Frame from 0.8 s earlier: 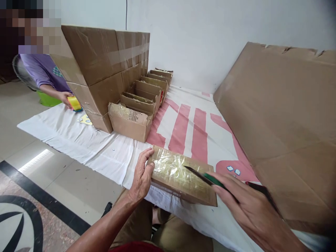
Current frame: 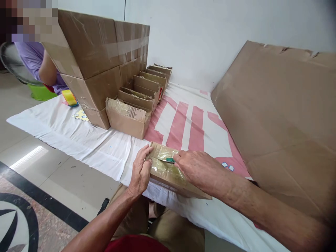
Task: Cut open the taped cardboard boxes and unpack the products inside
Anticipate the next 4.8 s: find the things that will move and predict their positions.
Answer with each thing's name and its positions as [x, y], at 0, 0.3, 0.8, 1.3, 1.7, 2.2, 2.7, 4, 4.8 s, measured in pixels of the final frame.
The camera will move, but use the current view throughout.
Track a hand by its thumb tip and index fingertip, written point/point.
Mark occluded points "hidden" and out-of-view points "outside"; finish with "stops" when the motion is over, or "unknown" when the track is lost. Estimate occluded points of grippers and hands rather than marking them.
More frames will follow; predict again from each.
taped cardboard box with torn edges: [176, 172] [178, 174] [179, 174] [180, 174] [181, 176] [179, 181] [179, 178] [201, 176] [201, 176]
green utility knife: [171, 160] [183, 166] [193, 176] [203, 185] [210, 193] hidden hidden [220, 199] [220, 199]
left hand: [148, 159]/[153, 148] [149, 160]/[153, 149] [149, 160]/[153, 149] [151, 159]/[153, 148] [151, 165]/[150, 156] [141, 170]/[146, 170] [151, 174]/[151, 172] [209, 221]/[205, 189] outside/[203, 173]
right hand: [182, 163]/[179, 164] [194, 169]/[193, 172] unknown

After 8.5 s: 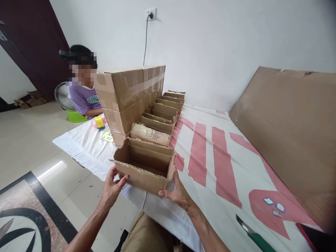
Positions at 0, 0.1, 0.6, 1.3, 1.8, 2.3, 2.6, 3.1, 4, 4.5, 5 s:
taped cardboard box with torn edges: [144, 167] [143, 166] [144, 164] [148, 153] [150, 148] [148, 153] stops
green utility knife: [256, 238] [256, 238] [256, 238] [256, 238] [256, 238] [256, 238] [256, 238] [256, 238] [256, 238] [250, 241] outside
taped cardboard box with notched flaps: hidden hidden [97, 149] [97, 149] [97, 149] [97, 149] [97, 149] [99, 150] [224, 227] [224, 226] [227, 229]
left hand: [127, 174]/[121, 166] [125, 179]/[116, 171] [139, 179]/[128, 172] [142, 169]/[133, 162] [145, 161]/[137, 154] [128, 173]/[127, 162] [85, 141]/[79, 135] [82, 138]/[81, 141] [181, 220]/[169, 197] [185, 201]/[173, 177] [184, 195]/[181, 175]
right hand: [158, 193]/[169, 161] [158, 193]/[168, 161] [157, 188]/[169, 158] [159, 174]/[170, 151] [160, 165]/[171, 144] [160, 172]/[170, 153] [166, 175]/[168, 167] [101, 177]/[112, 155] outside/[252, 233] outside/[261, 245] outside/[285, 249]

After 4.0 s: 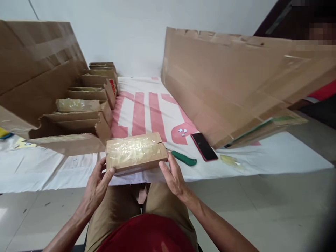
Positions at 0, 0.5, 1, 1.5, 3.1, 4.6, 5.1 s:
green utility knife: [182, 157] [176, 154] [180, 146] [142, 143] hidden [187, 159] [187, 159]
taped cardboard box with notched flaps: [136, 153] [140, 152] [144, 153] [143, 154] [144, 154] [148, 156] [148, 156]
left hand: [113, 167]/[109, 158] [115, 153]/[108, 142] [118, 150]/[117, 138] [116, 143]/[120, 137] [114, 144]/[116, 139] [105, 177]/[111, 174] [107, 174]/[111, 172]
right hand: [161, 162]/[161, 148] [181, 158]/[177, 152] [176, 149]/[171, 146] [142, 142]/[138, 143] unknown

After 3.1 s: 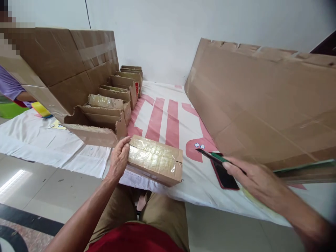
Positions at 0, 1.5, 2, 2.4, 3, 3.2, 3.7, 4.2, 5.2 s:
taped cardboard box with notched flaps: [154, 160] [159, 164] [158, 164] [157, 165] [163, 155] stops
yellow snack box: hidden [155, 159] [152, 154] [168, 130] [142, 161] [137, 159] [64, 177] [95, 144] [96, 141]
left hand: [128, 143]/[130, 138] [114, 173]/[119, 172] [116, 171]/[120, 170] [118, 166]/[121, 164] [110, 166]/[119, 133] [105, 167]/[114, 139] [44, 185]/[62, 166] [85, 152]/[88, 146] [93, 146]/[88, 142]

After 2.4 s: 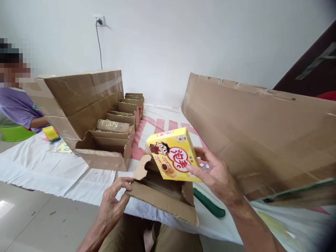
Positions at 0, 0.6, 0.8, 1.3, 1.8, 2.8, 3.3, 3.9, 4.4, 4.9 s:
taped cardboard box with notched flaps: [164, 190] [169, 179] [169, 179] [169, 179] [169, 179] [169, 179] [169, 179] [169, 179] [169, 179] [173, 180]
yellow snack box: [174, 155] [160, 190] [154, 187] [78, 209] [101, 169] [101, 165] [106, 157] [111, 146] [109, 149] [109, 149]
left hand: [126, 193]/[129, 191] [130, 196]/[131, 160] [124, 197]/[127, 166] [54, 220]/[70, 196] [89, 178]/[92, 171] [97, 170]/[92, 166] [102, 162]/[99, 158] [108, 150]/[104, 146] [103, 167]/[99, 156] [149, 189]/[145, 169]
right hand: [187, 165]/[186, 150] [192, 194]/[182, 151] [191, 202]/[181, 166] [103, 213]/[109, 184] [114, 174]/[118, 163] [112, 171]/[125, 157] unknown

